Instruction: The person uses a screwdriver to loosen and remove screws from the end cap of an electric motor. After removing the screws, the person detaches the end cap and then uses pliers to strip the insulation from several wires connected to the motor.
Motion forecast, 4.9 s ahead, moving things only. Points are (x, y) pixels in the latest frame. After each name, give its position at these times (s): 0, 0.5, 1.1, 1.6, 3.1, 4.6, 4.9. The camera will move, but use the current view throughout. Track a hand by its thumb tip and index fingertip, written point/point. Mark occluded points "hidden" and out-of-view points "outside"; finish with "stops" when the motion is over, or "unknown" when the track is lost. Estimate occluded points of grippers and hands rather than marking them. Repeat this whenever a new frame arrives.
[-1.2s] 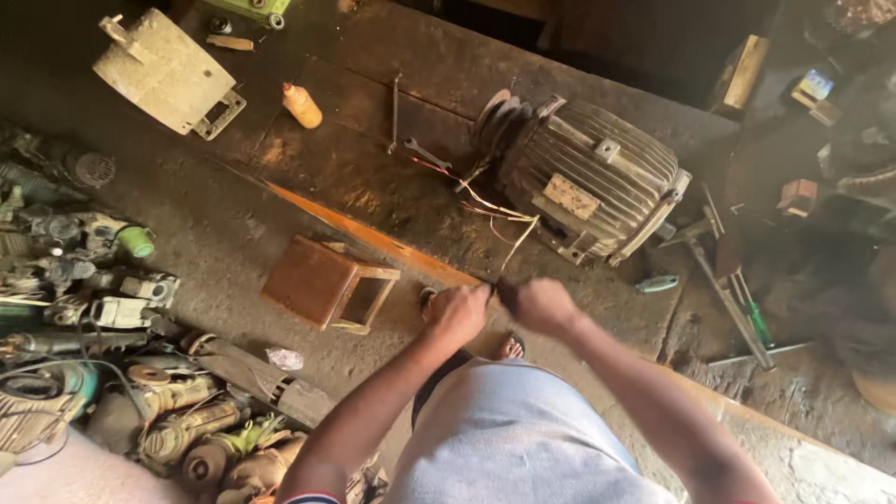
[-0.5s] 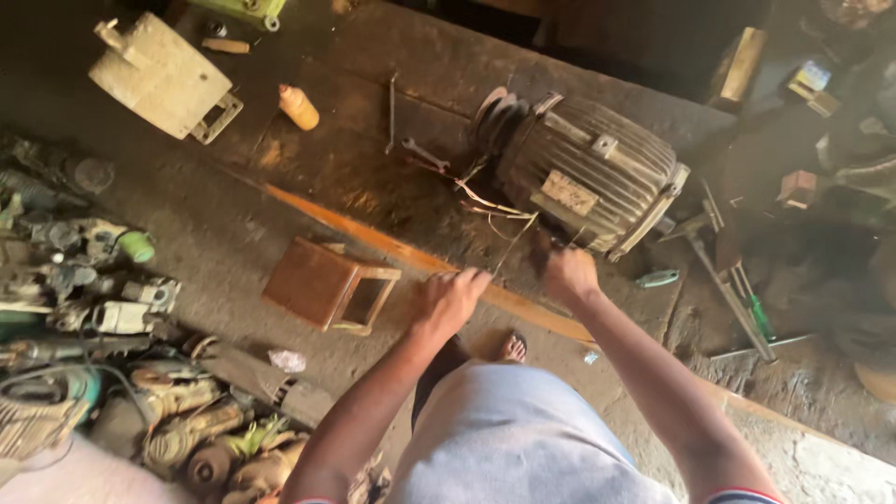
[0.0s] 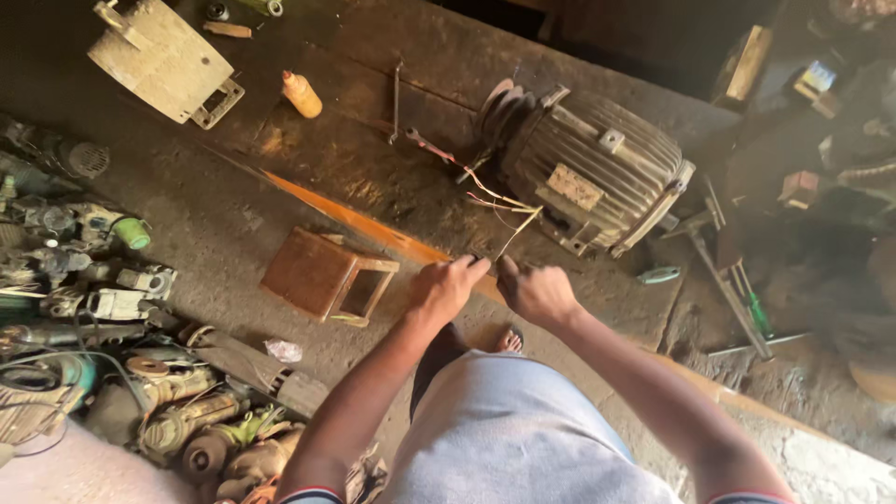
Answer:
dark pliers: (505, 273) (504, 289) (506, 279) (562, 251) (643, 299) (648, 334) (641, 345)
left hand: (472, 271)/(480, 267) (486, 291)/(489, 286) (482, 274)/(485, 269) (503, 257)/(504, 256) (512, 249)/(507, 250) (386, 394)/(379, 394) (411, 384)/(404, 382)
right hand: (520, 265)/(528, 252) (520, 289)/(529, 292) (515, 279)/(519, 271) (548, 262)/(556, 254) (629, 303)/(639, 289) (638, 328)/(658, 314) (630, 336)/(653, 321)

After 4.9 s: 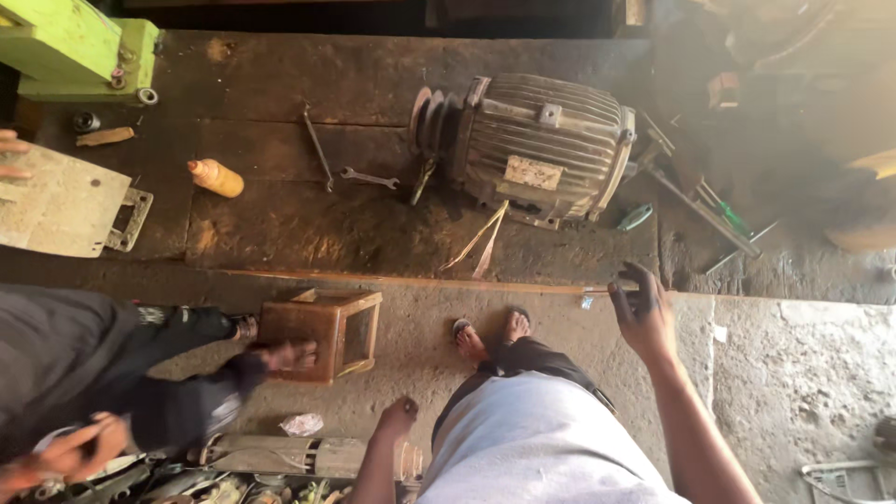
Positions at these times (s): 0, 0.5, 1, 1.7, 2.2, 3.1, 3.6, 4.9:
dark pliers: (626, 293) (653, 352) (660, 427) (614, 379) (632, 394) (627, 375) (644, 371) (687, 390)
left hand: (423, 400)/(416, 400) (444, 344)/(438, 342) (414, 419)/(406, 419) (383, 356)/(369, 345) (190, 409)/(191, 392) (126, 419)/(128, 404) outside (383, 370)/(398, 358)
right hand: (613, 288)/(629, 265) (635, 346)/(642, 328) (629, 412)/(634, 408) (587, 369)/(592, 362) (599, 372)/(606, 368) (598, 363)/(601, 356) (613, 363)/(613, 357) (658, 390)/(656, 383)

